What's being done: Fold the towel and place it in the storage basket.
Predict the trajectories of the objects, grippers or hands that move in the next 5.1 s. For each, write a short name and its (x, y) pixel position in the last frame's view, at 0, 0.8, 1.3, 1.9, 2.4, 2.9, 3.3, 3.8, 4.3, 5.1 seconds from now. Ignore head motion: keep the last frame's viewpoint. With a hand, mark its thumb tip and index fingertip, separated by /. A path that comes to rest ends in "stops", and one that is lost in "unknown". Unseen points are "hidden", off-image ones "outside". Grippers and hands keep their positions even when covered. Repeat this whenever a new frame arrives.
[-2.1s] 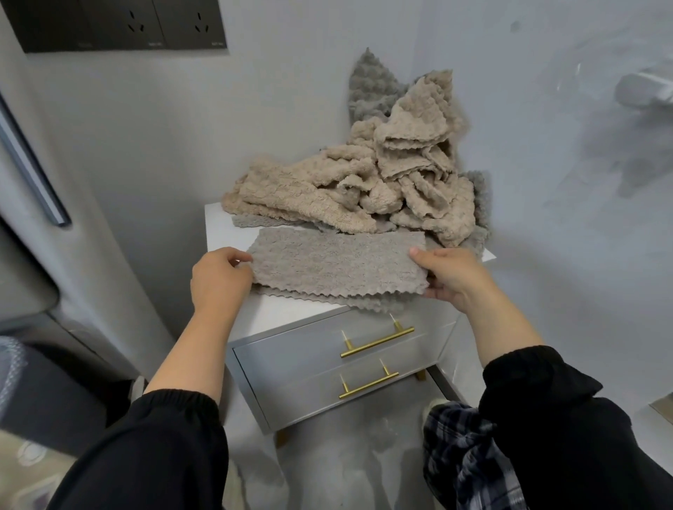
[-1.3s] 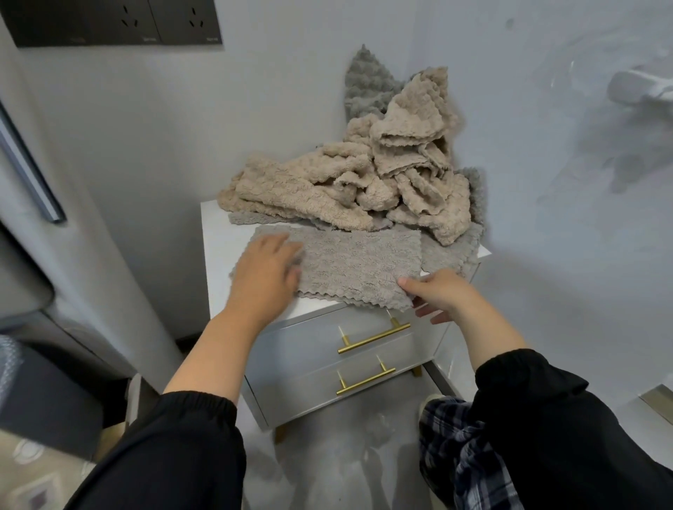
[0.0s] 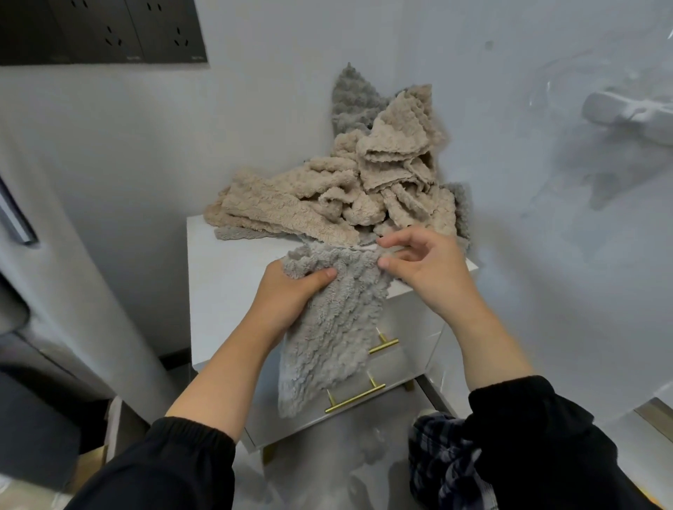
gray textured towel: (332, 321) (336, 322) (335, 320) (342, 326) (329, 323) (331, 307) (333, 317) (333, 321) (333, 321) (334, 301)
left hand: (336, 267)/(332, 263) (334, 270)/(328, 259) (332, 272)/(325, 256) (324, 256)/(327, 257) (284, 268)/(283, 275) (279, 238)/(291, 242) (294, 260)/(291, 275) (296, 295)/(292, 285) (296, 297)/(295, 290) (283, 261)/(291, 262)
right hand: (375, 261)/(381, 246) (379, 258)/(389, 247) (383, 260)/(396, 252) (371, 271)/(372, 273) (363, 264)/(381, 282) (365, 227)/(357, 235) (367, 269)/(361, 265) (367, 292)/(364, 275) (366, 295)/(364, 268) (365, 262)/(366, 249)

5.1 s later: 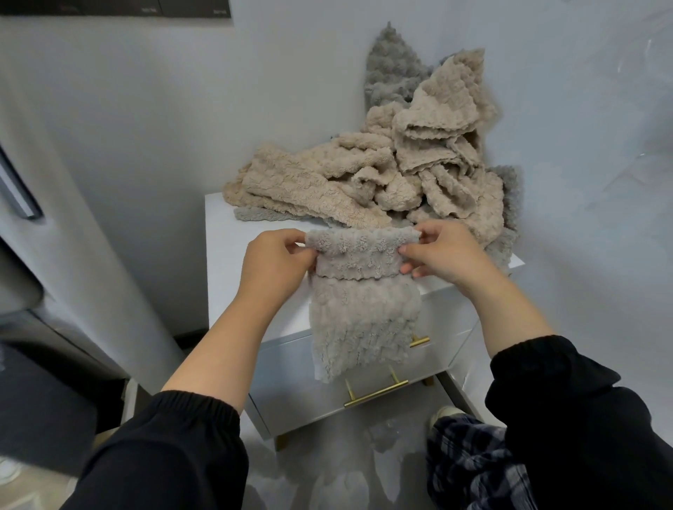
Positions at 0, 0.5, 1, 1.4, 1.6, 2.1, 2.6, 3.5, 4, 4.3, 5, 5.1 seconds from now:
gray textured towel: (364, 294) (368, 287) (369, 294) (369, 290) (363, 265) (362, 271) (369, 282) (424, 260) outside outside outside outside
left hand: (310, 248)/(319, 250) (307, 260)/(318, 253) (327, 264)/(318, 272) (330, 275)/(328, 260) (320, 254)/(317, 240) (306, 267)/(325, 263) (348, 284)/(337, 256) (412, 262)/(397, 248) outside outside outside outside
right hand: (401, 253)/(401, 238) (404, 255)/(395, 247) (395, 266)/(399, 256) (394, 268)/(390, 231) (394, 250)/(389, 223) (385, 284)/(392, 256) (389, 285)/(392, 250) (453, 228)/(453, 232) outside outside outside outside

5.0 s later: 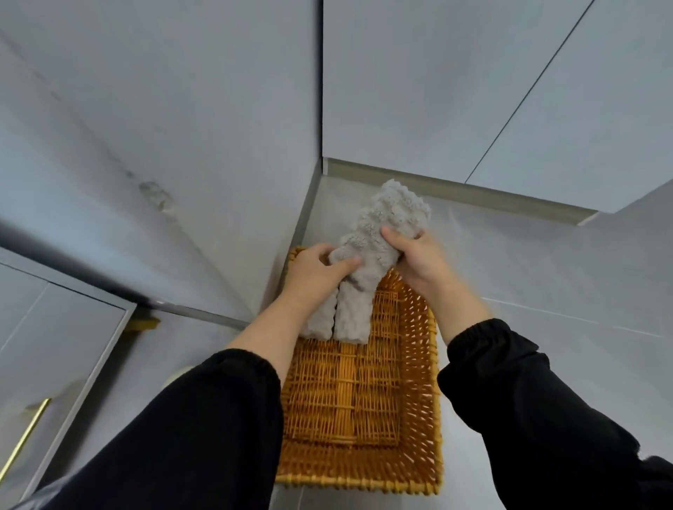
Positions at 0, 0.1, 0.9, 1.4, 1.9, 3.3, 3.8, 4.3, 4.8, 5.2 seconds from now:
gray textured towel: (379, 233) (385, 250) (386, 308) (388, 306) (386, 304) hidden hidden hidden hidden hidden
beige textured towel: outside outside outside outside outside outside outside outside outside (61, 400)
left hand: (362, 255)/(350, 250) (340, 263)/(333, 262) (301, 302)/(294, 289) (300, 305)/(294, 287) (301, 320)/(295, 292) unknown
right hand: (380, 230)/(380, 218) (384, 243)/(391, 235) (392, 294)/(397, 287) (377, 315)/(391, 295) (372, 319)/(383, 292) unknown

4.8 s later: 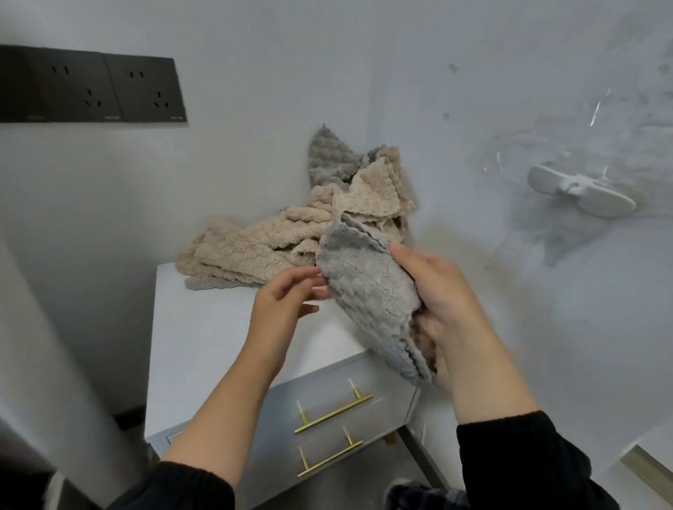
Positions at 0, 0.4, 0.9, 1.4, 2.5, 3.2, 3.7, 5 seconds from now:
gray textured towel: (372, 297) (359, 323) (352, 330) (352, 333) (313, 372) (314, 304) (309, 321) (311, 335)
beige textured towel: (407, 367) (400, 457) stops
left hand: (309, 281)/(321, 269) (360, 305)/(346, 271) (343, 305)/(346, 284) (286, 274)/(318, 283) (222, 316)/(228, 326) (216, 259)/(224, 257) (200, 323)/(215, 304) (228, 333)/(222, 328)
right hand: (381, 243)/(376, 260) (369, 270)/(362, 275) (351, 287)/(355, 287) (405, 258)/(397, 259) (392, 312)/(393, 329) (369, 260)/(360, 263) (368, 342)/(361, 339) (332, 326)/(335, 307)

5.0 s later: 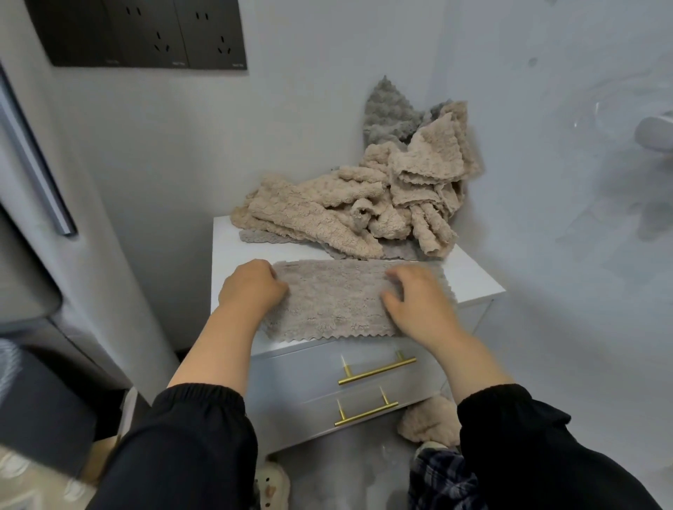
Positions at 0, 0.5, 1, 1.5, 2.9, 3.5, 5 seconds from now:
gray textured towel: (352, 299) (348, 294) (355, 296) (355, 294) (356, 303) (372, 305) (375, 328)
left hand: (281, 284)/(275, 279) (276, 274)/(272, 242) (311, 276)/(312, 257) (302, 274)/(282, 250) (361, 291)/(350, 263) (371, 289)/(351, 266) (357, 283)/(340, 287)
right hand: (383, 287)/(386, 269) (364, 291)/(372, 273) (422, 282)/(422, 278) (418, 305)/(423, 317) (431, 325)/(441, 326) (451, 297)/(456, 289) (401, 278)/(421, 285)

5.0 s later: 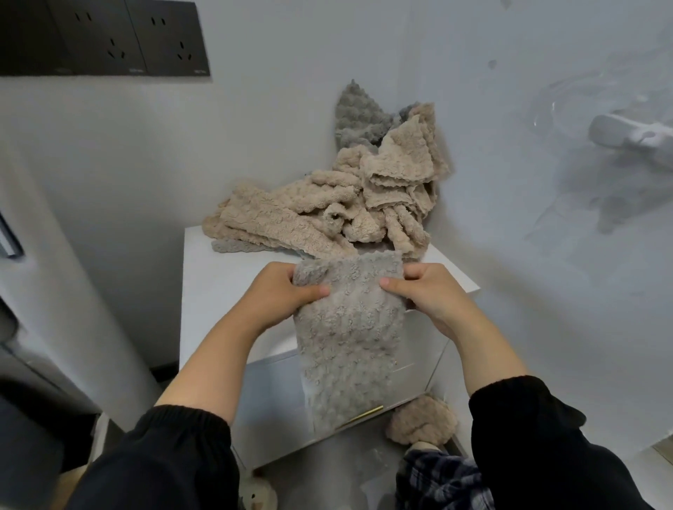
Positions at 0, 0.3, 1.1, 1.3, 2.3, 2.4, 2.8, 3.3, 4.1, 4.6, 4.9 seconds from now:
gray textured towel: (351, 334) (337, 338) (339, 330) (340, 331) (341, 307) (344, 301) (346, 314) (346, 316) (344, 293) (351, 303) (359, 298)
left hand: (331, 290)/(314, 295) (299, 281)/(295, 291) (296, 283)/(300, 282) (297, 290)/(298, 284) (293, 267)/(302, 255) (292, 270)/(302, 257) (288, 293)/(305, 290) (313, 299)/(308, 273) (295, 287)/(312, 282) (334, 306)/(326, 276) (343, 301)/(335, 285)
right hand: (376, 282)/(396, 288) (367, 278)/(388, 289) (373, 275)/(369, 271) (371, 280)/(373, 272) (374, 267)/(371, 256) (376, 264)/(373, 252) (380, 296)/(375, 283) (370, 294)/(372, 266) (368, 302)/(372, 280) (367, 307)/(369, 272) (372, 300)/(376, 274)

